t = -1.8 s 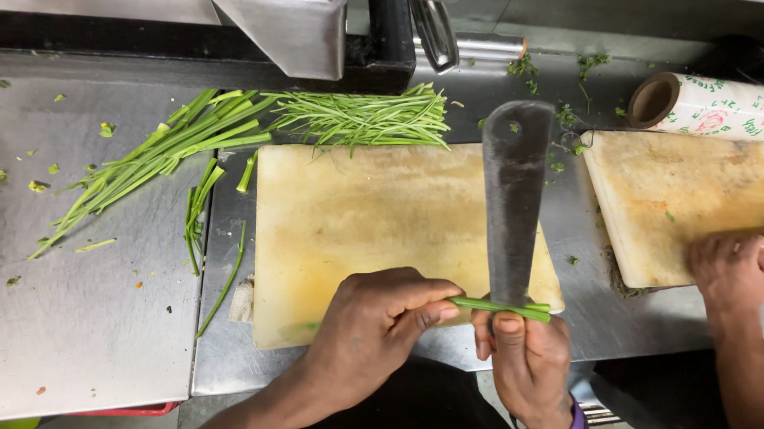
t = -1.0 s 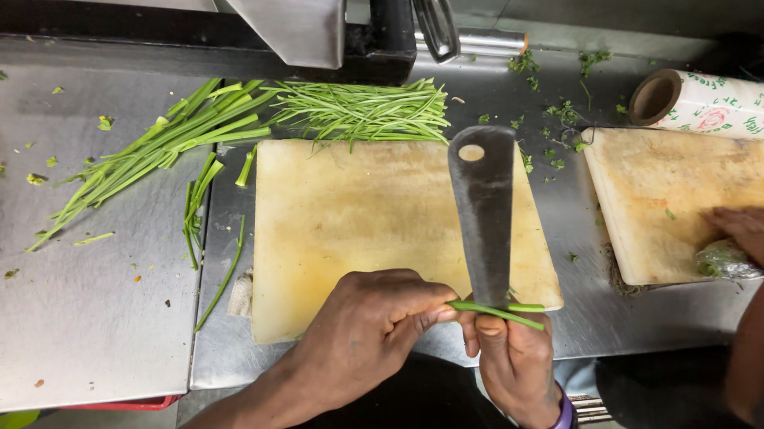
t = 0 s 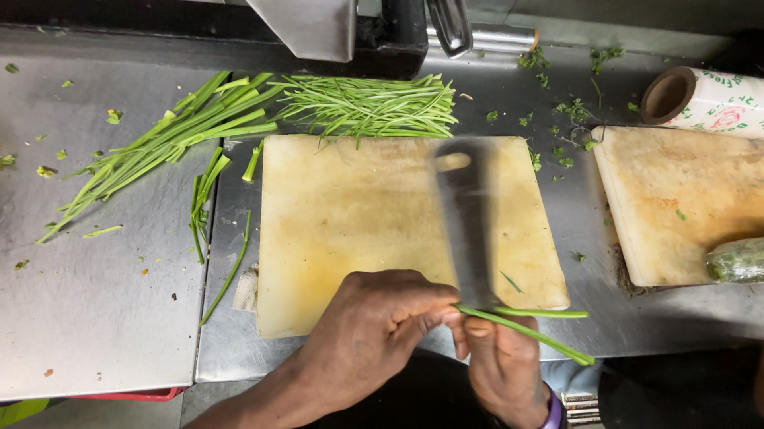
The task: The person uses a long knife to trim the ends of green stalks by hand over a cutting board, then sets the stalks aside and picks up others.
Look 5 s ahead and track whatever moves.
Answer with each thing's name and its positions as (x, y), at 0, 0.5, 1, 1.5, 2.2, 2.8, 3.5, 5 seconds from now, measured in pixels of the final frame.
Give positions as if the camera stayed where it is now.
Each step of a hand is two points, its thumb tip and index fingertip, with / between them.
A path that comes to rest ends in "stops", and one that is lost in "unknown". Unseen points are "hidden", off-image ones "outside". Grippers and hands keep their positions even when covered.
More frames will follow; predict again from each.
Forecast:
long knife with hole in blade: (469, 238) (450, 225) (445, 220) (427, 207) (367, 269) (458, 255) (487, 244) (554, 235)
green stalk: (507, 321) (506, 317) (499, 300) (468, 279) (421, 289) hidden hidden hidden
left hand: (453, 318)/(462, 300) (451, 311)/(443, 311) (446, 306)/(440, 302) (426, 301)/(424, 305) (430, 245)/(431, 256) (409, 92)/(409, 84) (250, 125)/(252, 119) (470, 337)/(478, 302)
right hand: (472, 319)/(453, 320) (463, 316)/(448, 329) (462, 302)/(443, 319) (453, 288)/(433, 320) (425, 316)/(422, 351) (476, 304)/(461, 335) (472, 302)/(472, 287) (530, 343)/(502, 338)

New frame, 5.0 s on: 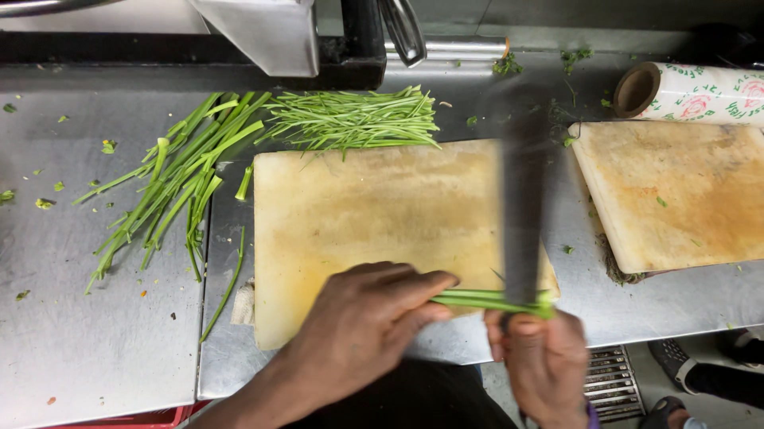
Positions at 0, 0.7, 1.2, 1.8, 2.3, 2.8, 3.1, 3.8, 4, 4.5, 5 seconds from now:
long knife with hole in blade: (523, 214) (471, 208) (454, 220) (432, 205) (434, 199) (441, 191) (420, 202) (367, 240) (326, 294) (526, 153) (500, 164)
green stalk: (483, 299) (513, 294) (519, 294) (517, 282) (493, 277) (470, 271) (456, 272) (421, 299) (410, 277) (395, 268) (416, 304)
left hand: (446, 314)/(451, 280) (435, 307)/(444, 283) (456, 313)/(460, 297) (437, 298)/(439, 275) (440, 296)/(441, 290) (412, 287)/(410, 273) (421, 294)/(418, 282) (393, 229)/(439, 266) (417, 211)/(447, 225) (421, 240)/(426, 258) (449, 280)/(454, 299)
right hand: (507, 318)/(483, 318) (499, 301)/(472, 311) (470, 306)/(452, 315) (469, 291)/(451, 309) (457, 292)/(440, 307) (460, 278)/(437, 312) (440, 286)/(420, 312) (436, 303)/(427, 353) (409, 333)/(412, 377) (496, 254)/(488, 235) (469, 278)/(459, 266)

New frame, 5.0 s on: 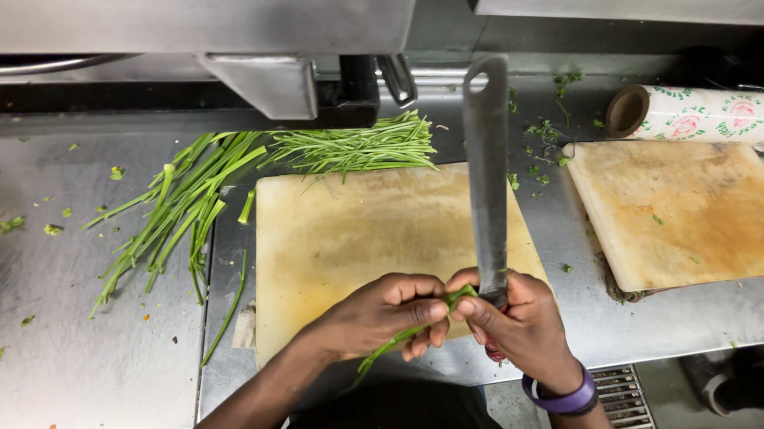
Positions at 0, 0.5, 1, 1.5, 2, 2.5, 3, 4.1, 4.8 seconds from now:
long knife with hole in blade: (488, 191) (441, 241) (472, 222) (442, 244) (501, 206) (463, 228) (458, 221) (436, 226) (436, 208)
green stalk: (412, 328) (458, 314) (453, 303) (455, 317) (456, 304) (474, 318) (498, 315) (508, 308) (493, 291)
left hand: (443, 304)/(449, 322) (449, 321)/(464, 321) (453, 314)/(459, 295) (455, 328)/(469, 301) (451, 321)/(456, 289) (461, 335)/(469, 304) (458, 325)/(461, 300) (417, 313)/(441, 296) (432, 309)/(429, 296)
right hand: (464, 301)/(454, 289) (462, 330)/(456, 301) (506, 327)/(490, 343) (480, 335)/(469, 343) (514, 315)/(494, 333) (488, 323)/(472, 324) (477, 322)/(460, 328) (463, 317)/(447, 332) (453, 303)/(444, 327)

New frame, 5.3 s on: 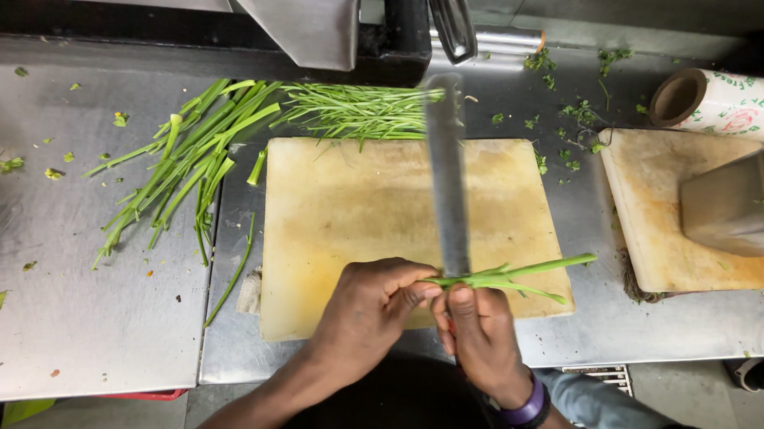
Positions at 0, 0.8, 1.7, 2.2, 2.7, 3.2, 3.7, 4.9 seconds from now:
long knife with hole in blade: (449, 191) (431, 197) (346, 272) (305, 358) (503, 240) (529, 233) (513, 238) (481, 231)
green stalk: (501, 278) (464, 264) (411, 283) (397, 237) hidden hidden hidden hidden
left hand: (435, 286)/(430, 284) (414, 290)/(426, 283) (438, 202)/(437, 220) (405, 146)/(407, 162) (426, 92)/(419, 88) (365, 146)/(366, 123) (254, 119)/(250, 117) (461, 307)/(469, 283)
right hand: (459, 284)/(442, 322) (462, 270)/(442, 315) (407, 325)/(410, 360) (386, 396)/(402, 392) (506, 298)/(496, 329) (510, 292)/(499, 293) (491, 293)/(493, 295) (512, 318)/(500, 331)

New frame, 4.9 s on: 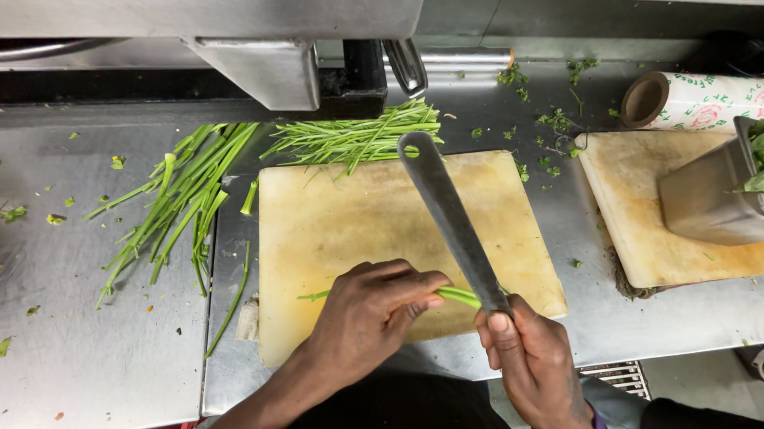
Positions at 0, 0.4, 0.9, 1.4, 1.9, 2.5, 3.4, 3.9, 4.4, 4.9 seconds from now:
long knife with hole in blade: (456, 232) (420, 251) (455, 220) (405, 228) (417, 219) (424, 209) (427, 204) (392, 220) (327, 308) (498, 186)
green stalk: (439, 292) (454, 312) (479, 300) (485, 289) (488, 293) (492, 273) (456, 273) (445, 282) (408, 300) (398, 286)
left hand: (438, 306)/(443, 282) (447, 313)/(448, 295) (440, 314)/(449, 291) (432, 305)/(434, 286) (424, 298)/(425, 280) (428, 297)/(429, 289) (422, 300)/(420, 284) (411, 298)/(406, 298) (409, 240)/(439, 254) (422, 242)/(435, 260)
right hand: (492, 314)/(483, 328) (470, 317)/(460, 321) (477, 308)/(466, 324) (456, 297)/(446, 312) (446, 299)/(434, 315) (447, 290)/(435, 314) (445, 289)/(430, 315) (433, 292)/(416, 317) (401, 346)/(405, 385) (483, 278)/(474, 278)

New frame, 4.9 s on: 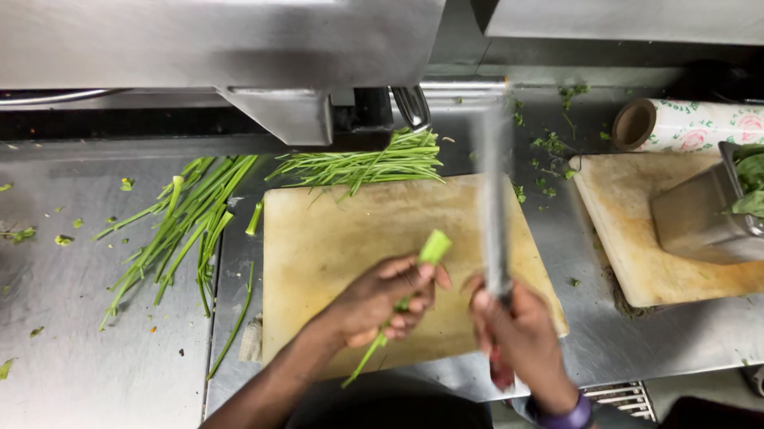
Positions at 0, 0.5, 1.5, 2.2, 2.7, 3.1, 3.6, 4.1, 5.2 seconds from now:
long knife with hole in blade: (495, 209) (499, 198) (509, 225) (467, 244) (439, 251) (480, 235) (476, 230) (453, 237) (419, 240)
green stalk: (400, 306) (414, 332) (452, 318) (455, 315) (469, 328) (469, 319) (479, 317) (482, 314) (477, 309)
left hand: (423, 263)/(436, 280) (449, 310)/(457, 339) (448, 325)/(458, 318) (452, 324)/(457, 309) (464, 333)/(469, 326) (447, 328)/(459, 311) (445, 321)/(450, 307) (436, 317)/(440, 304) (428, 312)/(430, 311)
right hand: (483, 298)/(474, 298) (462, 298)/(462, 274) (479, 333)/(482, 302) (492, 336)/(476, 342) (471, 334)/(460, 340) (487, 330)/(465, 340) (478, 328)/(460, 335) (466, 324)/(449, 343) (440, 317)/(425, 343)

